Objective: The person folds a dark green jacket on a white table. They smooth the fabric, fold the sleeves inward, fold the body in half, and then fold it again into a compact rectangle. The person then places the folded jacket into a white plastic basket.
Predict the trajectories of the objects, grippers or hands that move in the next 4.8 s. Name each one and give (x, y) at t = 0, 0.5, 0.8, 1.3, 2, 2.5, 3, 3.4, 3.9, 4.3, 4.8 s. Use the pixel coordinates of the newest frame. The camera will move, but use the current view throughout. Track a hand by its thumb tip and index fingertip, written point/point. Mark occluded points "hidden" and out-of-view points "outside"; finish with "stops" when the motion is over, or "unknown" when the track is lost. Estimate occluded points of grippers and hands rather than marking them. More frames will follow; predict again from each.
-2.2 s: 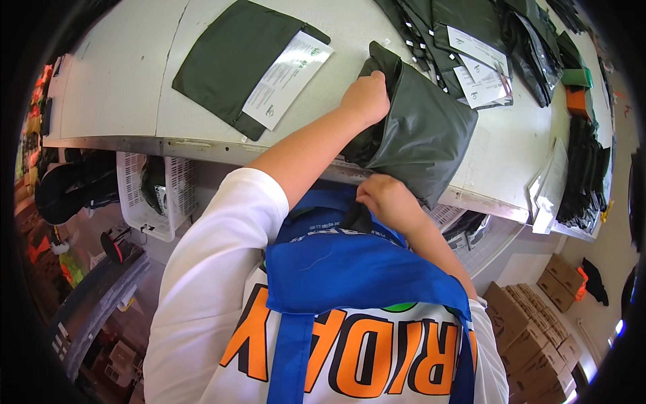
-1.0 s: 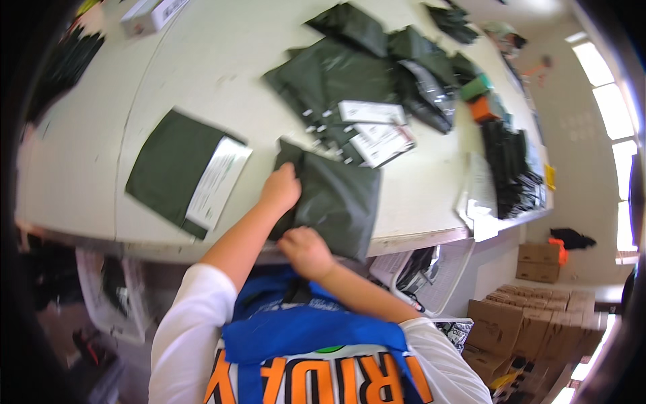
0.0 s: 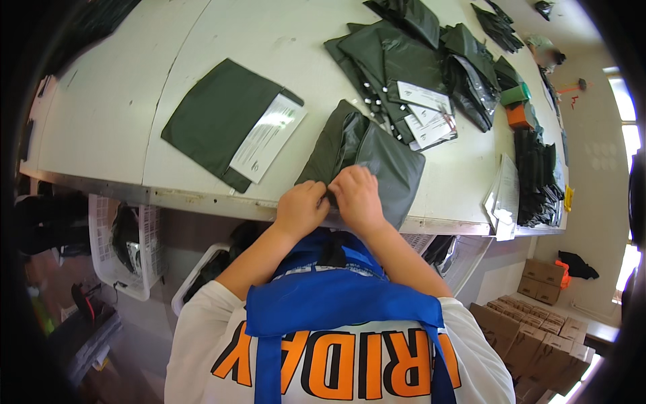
stuffed dark green zip pouch: (367, 164) (363, 160) (360, 166) (348, 177) (357, 173) (363, 172) (362, 170) (352, 164) (350, 165) (345, 172) (356, 169)
left hand: (326, 199)/(322, 197) (324, 196)/(320, 190) (318, 210)/(314, 206) (311, 153)/(302, 141) (339, 160)/(334, 155) (338, 158)/(334, 154) (339, 158)/(335, 154) (322, 210)/(317, 204) (319, 211)/(313, 207) (311, 169)/(301, 165) (336, 163)/(331, 161)
right hand: (334, 187)/(338, 185) (330, 187)/(335, 187) (326, 200)/(329, 198) (327, 184)/(331, 145) (355, 169)/(362, 147) (333, 215)/(335, 206) (332, 203)/(334, 198) (329, 202)/(332, 197) (326, 198)/(328, 194) (354, 156)/(357, 142) (335, 174)/(340, 140)

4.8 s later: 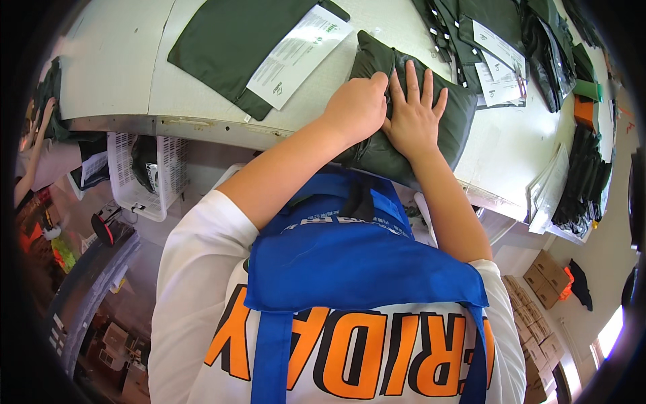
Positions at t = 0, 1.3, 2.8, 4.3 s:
left hand: (382, 98)/(377, 95) (379, 95)/(373, 93) (356, 163)/(347, 162) (377, 97)/(375, 97)
right hand: (379, 110)/(392, 71) (386, 113)/(398, 79) (365, 148)/(370, 144) (376, 121)/(389, 81)

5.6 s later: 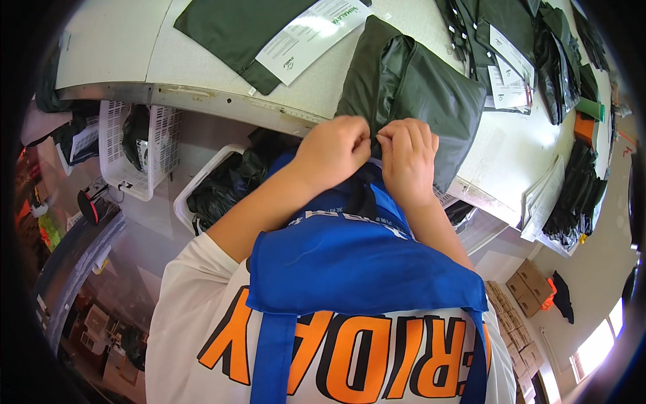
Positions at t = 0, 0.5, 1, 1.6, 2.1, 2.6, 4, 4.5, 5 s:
stuffed dark green zip pouch: (412, 99) (417, 101) (417, 104) (408, 110) (398, 113) (403, 108) (421, 98) (405, 96) (407, 110)
left hand: (365, 143)/(362, 139) (382, 130)/(368, 134) (382, 132)/(374, 129) (365, 156)/(359, 154) (368, 164)/(363, 165) (361, 72)/(352, 71) (393, 70)/(386, 65) (376, 145)/(371, 144) (379, 162)/(374, 162)
right hand: (384, 138)/(387, 135) (381, 143)/(385, 143) (370, 164)/(373, 161) (373, 158)/(376, 158) (384, 144)/(386, 142) (385, 102)/(381, 70) (388, 129)/(392, 127) (389, 138)/(390, 136) (400, 91)/(400, 91)

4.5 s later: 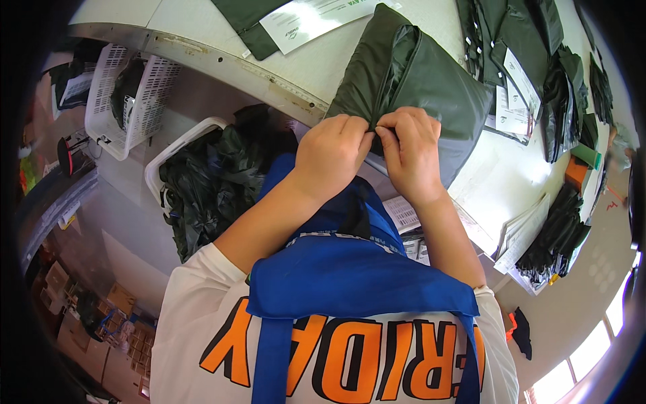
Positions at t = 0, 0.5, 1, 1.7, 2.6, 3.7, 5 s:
stuffed dark green zip pouch: (409, 89) (407, 105) (408, 106) (483, 158) hidden hidden hidden
left hand: (366, 136)/(361, 132) (365, 156)/(360, 154) (363, 161)/(356, 157) (452, 180)/(455, 116) (418, 239)/(432, 225) (242, 181)/(241, 178) unknown
right hand: (382, 130)/(384, 127) (404, 84)/(405, 83) (411, 53)/(414, 52) (423, 198)/(500, 168) (463, 279)/(459, 284) (302, 169)/(300, 162) unknown

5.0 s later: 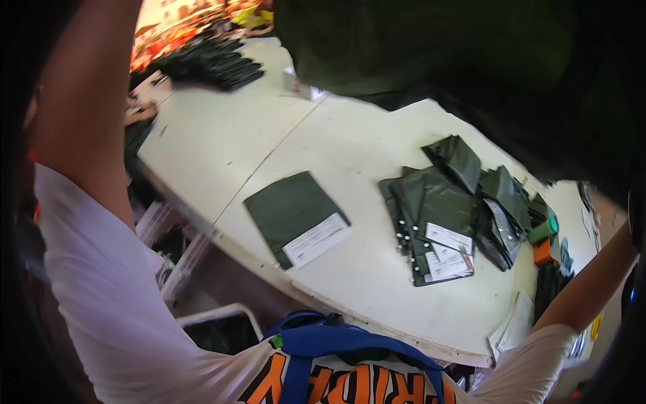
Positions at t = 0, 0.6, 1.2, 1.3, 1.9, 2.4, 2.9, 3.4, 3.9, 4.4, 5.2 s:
dark green hooded jacket: (444, 61) (370, 183) (364, 205) (364, 209) (371, 217) (368, 212) (375, 222) (379, 231) (372, 234) (374, 231) (376, 229)
right hand: (599, 166)/(603, 151) (343, 273)/(349, 255) (398, 292)/(404, 283) (401, 294)/(415, 280) (408, 272)/(399, 258) (442, 305)/(441, 290) (456, 295)/(455, 294) (379, 329)/(379, 319) (362, 315)/(378, 292) (353, 321)/(359, 308) (385, 309)/(391, 284)

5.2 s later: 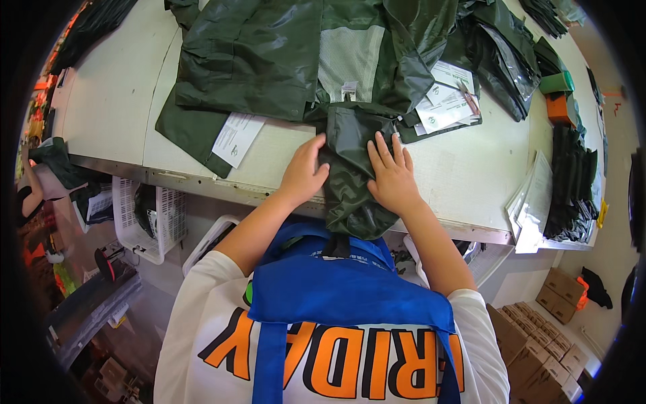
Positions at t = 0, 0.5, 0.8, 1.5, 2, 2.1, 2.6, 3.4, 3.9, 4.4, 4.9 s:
dark green hooded jacket: (325, 73) (323, 73) (320, 66) (315, 72) (315, 69) (315, 69) (315, 67) (306, 47) (312, 64) stops
left hand: (332, 166)/(330, 133) (350, 186)/(361, 162) (341, 170)/(345, 148) (343, 174)/(346, 161) (350, 150)/(344, 144) (349, 145)/(343, 140) (334, 148)/(332, 137) (311, 123)/(318, 105) (367, 141)/(367, 134) (381, 150)/(373, 143) (364, 142)/(358, 141)
right hand: (373, 180)/(370, 144) (394, 194)/(376, 175) (376, 158)/(391, 144) (362, 172)/(368, 167) (370, 133)/(369, 120) (366, 136)/(367, 123) (366, 138)/(372, 130) (374, 114)/(379, 109) (380, 130)/(382, 115) (392, 137)/(389, 135) (388, 145)/(391, 138)

